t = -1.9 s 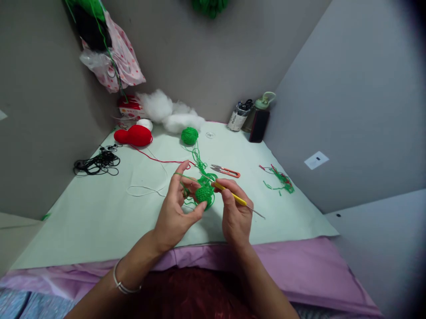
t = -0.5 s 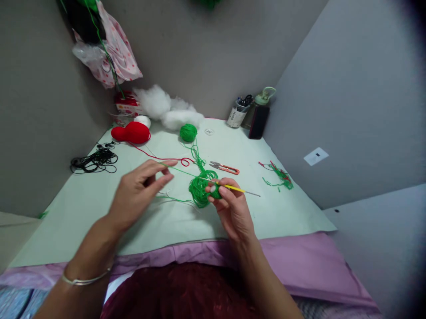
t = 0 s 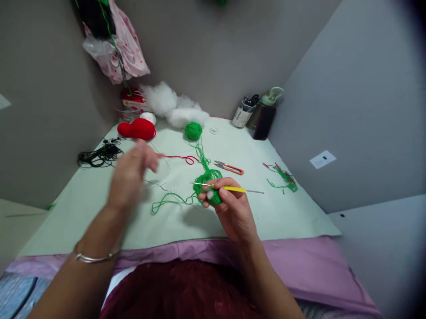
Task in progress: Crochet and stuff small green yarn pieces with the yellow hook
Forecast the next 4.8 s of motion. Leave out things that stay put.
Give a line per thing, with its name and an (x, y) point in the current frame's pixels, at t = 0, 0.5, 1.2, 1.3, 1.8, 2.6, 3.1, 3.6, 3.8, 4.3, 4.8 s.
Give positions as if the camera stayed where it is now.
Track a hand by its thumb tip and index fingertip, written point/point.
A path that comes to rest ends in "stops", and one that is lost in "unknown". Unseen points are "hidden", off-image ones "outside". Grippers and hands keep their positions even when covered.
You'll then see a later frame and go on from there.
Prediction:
yellow crochet hook: (231, 189) (231, 188) (232, 190) (229, 193) (242, 199) (243, 201) (247, 189) (251, 192) (250, 197) (249, 219) (247, 227)
small green crocheted piece: (213, 196) (213, 187) (211, 185) (206, 187) (207, 191) (207, 199) (209, 204) (208, 207) (208, 209) (206, 201) (207, 206)
green working yarn: (166, 195) (177, 173) (194, 182) (192, 183) (193, 176) (195, 180) (202, 186) (204, 188) (204, 188) (194, 185) (200, 188)
left hand: (141, 139)/(149, 170) (98, 174)/(172, 195) (212, 195)/(208, 164) (209, 192)/(207, 163) (212, 197)/(200, 160) (214, 208)/(202, 169) (214, 214)/(214, 179) (210, 214)/(216, 180) (210, 217)/(213, 180) (212, 206)/(201, 173) (212, 208)/(211, 179)
right hand: (219, 189)/(217, 189) (220, 182)/(218, 178) (219, 180)/(216, 176) (215, 182)/(212, 177) (224, 187)/(221, 181) (225, 195)/(222, 190) (239, 191)/(230, 192) (234, 197)/(223, 199) (229, 203)/(218, 205) (226, 208)/(216, 208) (220, 209)/(214, 202)

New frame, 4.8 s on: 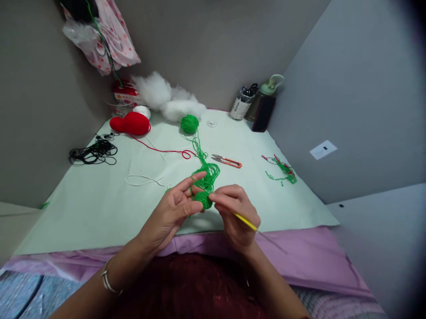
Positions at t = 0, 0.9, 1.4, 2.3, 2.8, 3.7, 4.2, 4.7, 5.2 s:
yellow crochet hook: (244, 221) (243, 209) (246, 204) (248, 187) (244, 189) (235, 210) (235, 245) (256, 199) (239, 223)
small green crocheted piece: (203, 200) (205, 202) (206, 205) (204, 208) (203, 207) (201, 205) (204, 205) (199, 211) (206, 209)
green working yarn: (195, 182) (201, 187) (202, 188) (201, 191) (201, 191) (198, 190) (202, 192) (196, 193) (201, 193)
left hand: (207, 202)/(207, 172) (204, 199)/(212, 182) (209, 212)/(212, 181) (209, 216)/(217, 191) (205, 213)/(213, 194) (207, 211)/(209, 183) (206, 205)/(213, 187) (205, 222)/(208, 188) (209, 211)/(211, 187)
right hand: (216, 203)/(209, 196) (218, 199)/(210, 194) (222, 197)/(215, 197) (232, 193)/(221, 197) (224, 195)/(215, 201) (213, 207)/(203, 206) (210, 217)/(203, 214) (236, 200)/(228, 200) (212, 208)/(206, 200)

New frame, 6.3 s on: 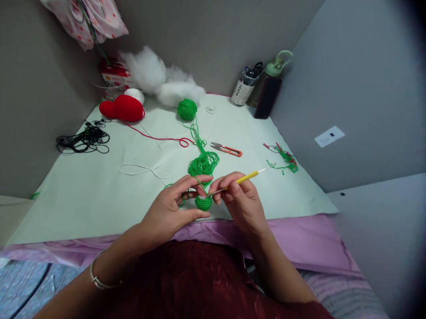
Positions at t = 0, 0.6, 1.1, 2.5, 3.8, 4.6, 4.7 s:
yellow crochet hook: (244, 179) (247, 184) (236, 209) (253, 205) (239, 188) stops
left hand: (212, 213)/(212, 179) (207, 212)/(211, 183) (206, 208)/(204, 179) (204, 204)/(207, 174) (198, 199)/(210, 184) (203, 205)/(212, 179) (203, 206)/(213, 181)
right hand: (231, 183)/(222, 188) (225, 192)/(214, 197) (210, 205)/(201, 205) (228, 201)/(219, 198) (226, 192)/(219, 192) (227, 185)/(221, 189) (229, 185)/(224, 191)

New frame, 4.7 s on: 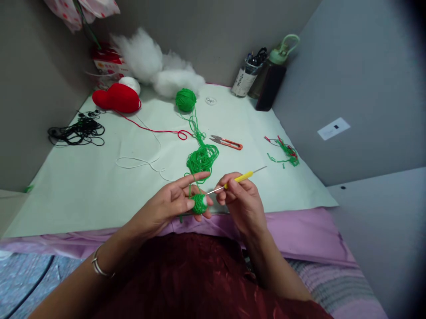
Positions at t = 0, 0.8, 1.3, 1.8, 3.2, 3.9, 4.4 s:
yellow crochet hook: (240, 178) (226, 188) (229, 186) (228, 185) (238, 174) (252, 175) (247, 178)
small green crocheted piece: (199, 204) (199, 189) (202, 188) (198, 189) (196, 195) stops
green working yarn: (195, 181) (188, 168) (185, 168) (181, 171) (185, 172) stops
left hand: (201, 199)/(212, 174) (213, 194)/(199, 149) (206, 198)/(194, 151) (203, 198)/(187, 154) (201, 202)/(194, 159) (200, 202)/(194, 164) (199, 202)/(196, 165)
right hand: (229, 178)/(223, 184) (206, 188)/(203, 185) (209, 187)/(210, 184) (206, 180)/(199, 177) (222, 175)/(214, 178) (233, 173)/(225, 176) (227, 180)/(218, 182)

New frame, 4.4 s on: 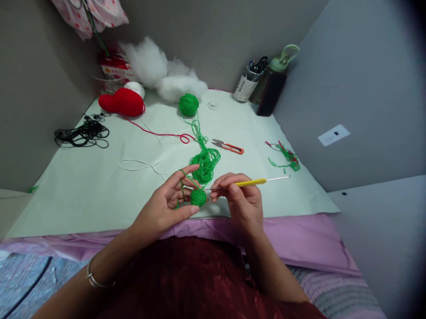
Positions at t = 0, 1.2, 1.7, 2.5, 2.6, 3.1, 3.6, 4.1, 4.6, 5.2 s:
yellow crochet hook: (249, 183) (225, 189) (235, 189) (245, 188) (247, 188) (235, 186) (231, 169) (229, 176) (232, 182) (242, 182)
small green crocheted piece: (198, 198) (201, 191) (212, 198) (218, 192) (217, 190) (204, 179) (203, 195) (206, 206) (200, 199) (200, 199)
green working yarn: (188, 176) (186, 170) (150, 163) (176, 166) (181, 166) (186, 163) (186, 174) (197, 186) (188, 175) (189, 176)
left hand: (202, 206)/(199, 168) (205, 197)/(193, 150) (119, 128)/(117, 142) unknown
right hand: (230, 184)/(221, 186) (206, 187)/(205, 185) (218, 193)/(214, 191) (225, 190)/(222, 186) (225, 188)/(221, 184) (211, 176)/(209, 174) (222, 173)/(214, 179) (220, 174)/(213, 185) (217, 184)/(210, 184) (226, 184)/(217, 186)

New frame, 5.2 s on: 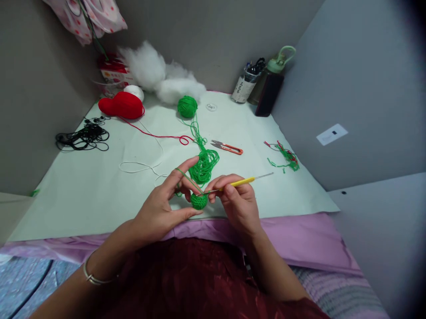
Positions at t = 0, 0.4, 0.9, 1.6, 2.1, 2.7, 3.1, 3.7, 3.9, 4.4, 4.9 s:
yellow crochet hook: (240, 183) (246, 181) (257, 195) (249, 194) (228, 234) (234, 216) (231, 194) (242, 221) (247, 208) (245, 190) (241, 185)
small green crocheted piece: (199, 200) (198, 202) (199, 199) (196, 202) (196, 193) (203, 191) (202, 194) (204, 197) (203, 197) (197, 196) (199, 200)
left hand: (201, 208)/(196, 157) (199, 208)/(203, 161) (201, 206)/(198, 154) (197, 207)/(204, 163) (200, 199)/(193, 162) (207, 194)/(189, 158) (209, 198)/(184, 152) (206, 195)/(200, 165) (205, 195)/(200, 164) (199, 190)/(198, 164) (201, 187)/(210, 172)
right hand: (225, 185)/(215, 187) (228, 186)/(216, 191) (235, 192)/(223, 193) (223, 198)/(211, 200) (205, 204)/(197, 201) (208, 199)/(200, 193) (213, 193)/(204, 190) (214, 204)/(209, 198) (223, 200)/(216, 194) (226, 189)/(218, 188) (227, 185)/(219, 187)

